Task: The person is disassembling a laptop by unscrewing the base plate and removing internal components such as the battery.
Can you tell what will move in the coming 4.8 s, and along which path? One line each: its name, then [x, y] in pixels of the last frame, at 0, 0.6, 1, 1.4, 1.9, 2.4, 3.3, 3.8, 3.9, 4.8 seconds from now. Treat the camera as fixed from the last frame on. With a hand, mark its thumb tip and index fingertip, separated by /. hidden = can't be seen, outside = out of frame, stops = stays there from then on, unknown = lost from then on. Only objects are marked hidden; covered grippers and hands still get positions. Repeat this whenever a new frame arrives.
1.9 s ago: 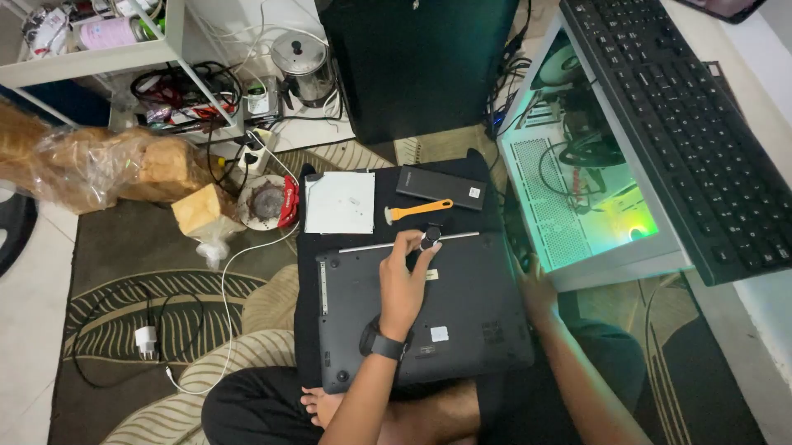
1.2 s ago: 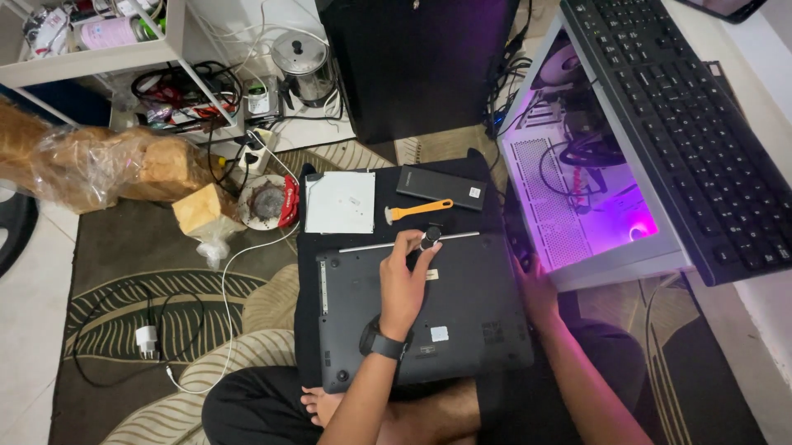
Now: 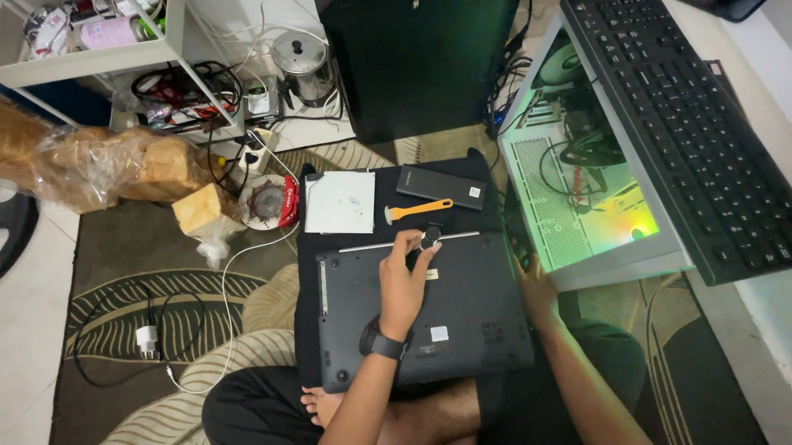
left hand: [434, 246]/[423, 240] [434, 246]/[425, 242] [434, 246]/[424, 241] [434, 247]/[425, 240] [435, 245]/[424, 239] [435, 245]/[424, 242] [433, 246]/[424, 239] [436, 244]/[427, 242] [438, 243]/[428, 243] [403, 265]/[388, 248]
right hand: [521, 273]/[511, 258] [528, 270]/[511, 252] [528, 273]/[511, 252] [528, 272]/[512, 256] [521, 273]/[511, 254] [524, 270]/[511, 251] [527, 269]/[512, 255] [520, 267]/[527, 241] [535, 256]/[536, 245] [422, 247]/[434, 216]

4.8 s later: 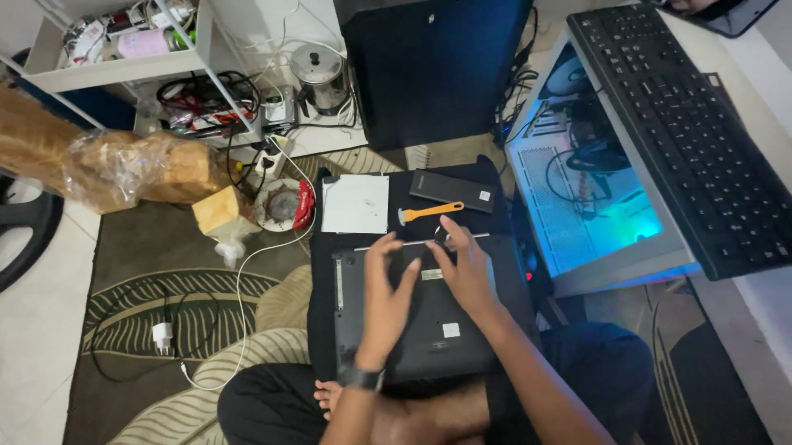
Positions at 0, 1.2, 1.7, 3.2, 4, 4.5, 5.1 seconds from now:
black and silver precision screwdriver: [443, 234] [457, 230] [377, 232] [372, 248] [356, 222] [341, 236] [336, 236]
left hand: [416, 262]/[402, 246] [387, 299]/[370, 274] [385, 297]/[369, 272] [385, 299]/[372, 273] [385, 299]/[369, 279] [384, 299]/[366, 273] [384, 299]/[365, 271]
right hand: [433, 247]/[445, 217] [443, 242]/[454, 218] [370, 244]/[376, 204] [362, 260]/[364, 236] [348, 238]/[363, 195] [339, 250]/[341, 214] [335, 252]/[329, 215]

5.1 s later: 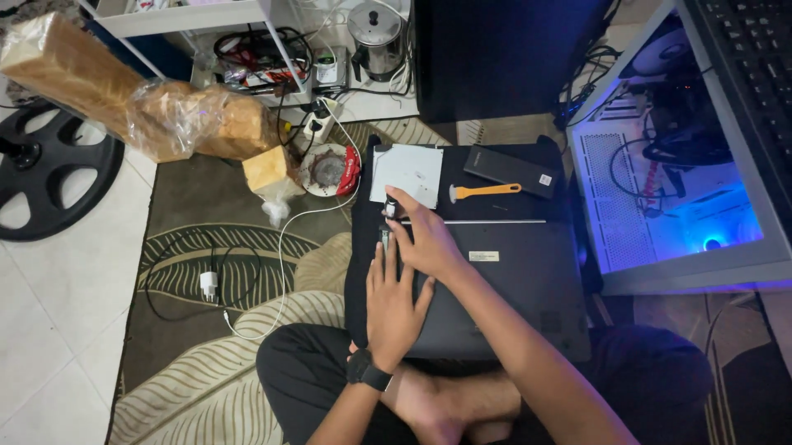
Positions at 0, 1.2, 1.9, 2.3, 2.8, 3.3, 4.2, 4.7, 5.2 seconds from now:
black and silver precision screwdriver: [391, 208] [502, 234] [490, 326] [453, 295] stops
left hand: [432, 277]/[415, 246] [433, 280]/[421, 252] [502, 319]/[479, 342] [451, 283]/[453, 299] [462, 286]/[462, 294] stops
right hand: [388, 223]/[386, 185] [479, 250]/[528, 210] [490, 362]/[498, 313] [583, 270]/[587, 246] [575, 270]/[567, 244] [579, 268]/[568, 243] [576, 266]/[568, 240] stops

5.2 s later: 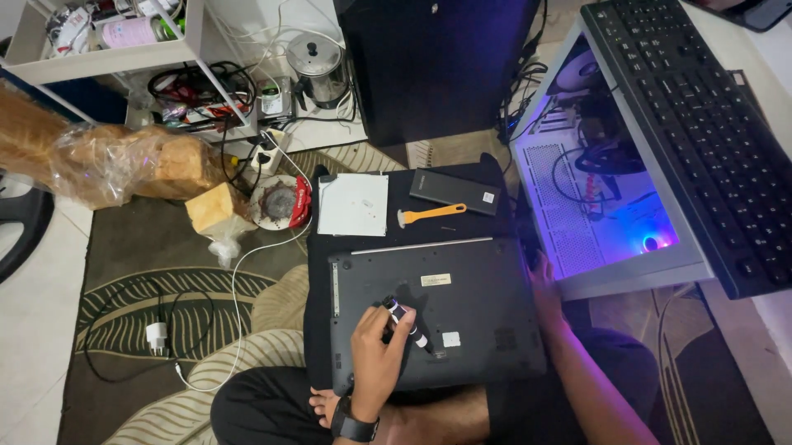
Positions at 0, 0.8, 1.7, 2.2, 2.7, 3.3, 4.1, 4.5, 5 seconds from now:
black and silver precision screwdriver: [408, 325] [398, 338] [401, 343] [401, 342] [402, 342] [401, 341] [439, 351] [495, 323] [540, 214]
left hand: [411, 313]/[413, 320] [388, 311]/[406, 334] [398, 312]/[411, 340] [397, 312]/[409, 341] [396, 311]/[410, 337] [395, 310]/[410, 336] [434, 333]/[425, 367] [377, 313]/[373, 283] [384, 313]/[376, 280]
right hand: [528, 273]/[520, 250] [559, 285]/[549, 277] [527, 288]/[521, 254] [534, 280]/[521, 258] [538, 277]/[523, 258] [538, 280]/[519, 252] [437, 373]/[445, 316] [486, 334]/[521, 286] [527, 220]/[565, 194]

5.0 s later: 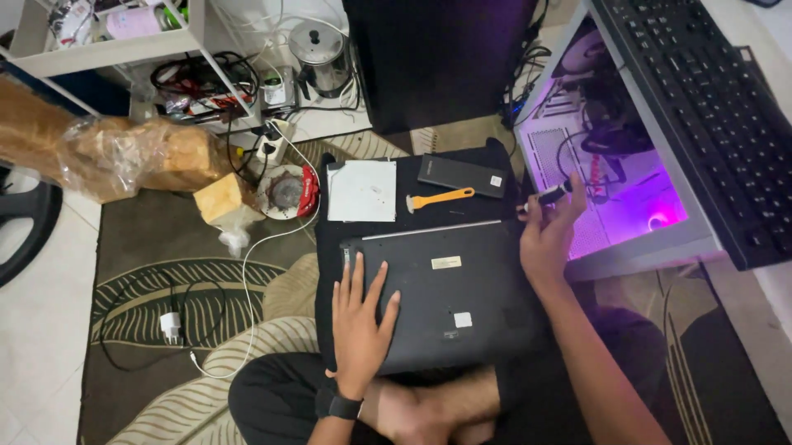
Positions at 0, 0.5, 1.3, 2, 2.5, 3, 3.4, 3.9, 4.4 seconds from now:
black and silver precision screwdriver: [548, 197] [545, 207] [536, 206] [579, 219] [588, 329] [564, 295] [558, 301] [566, 297] [563, 304]
right hand: [535, 202]/[573, 176] [536, 211]/[568, 187] [523, 215]/[545, 191] [552, 230]/[623, 205] [565, 343]/[630, 320] [545, 305]/[586, 280] [538, 312]/[580, 289] [542, 310]/[588, 290] [539, 311]/[586, 292]

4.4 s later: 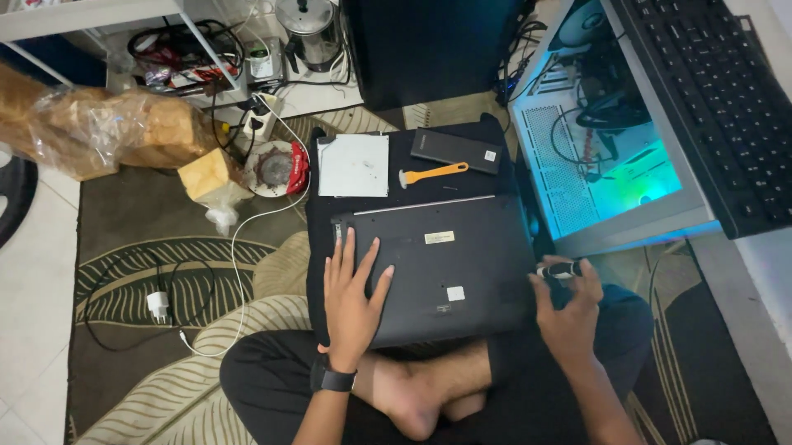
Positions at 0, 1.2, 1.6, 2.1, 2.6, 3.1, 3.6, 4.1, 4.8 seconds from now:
black and silver precision screwdriver: [558, 269] [593, 307] [581, 309] [572, 309] [513, 321] stops
right hand: [534, 278]/[581, 256] [564, 313]/[626, 297] [557, 318]/[606, 301] [551, 312]/[554, 314] [499, 326]/[508, 321] [504, 324]/[514, 315] [496, 329]/[517, 318] [495, 327]/[535, 319] [498, 325]/[529, 316]

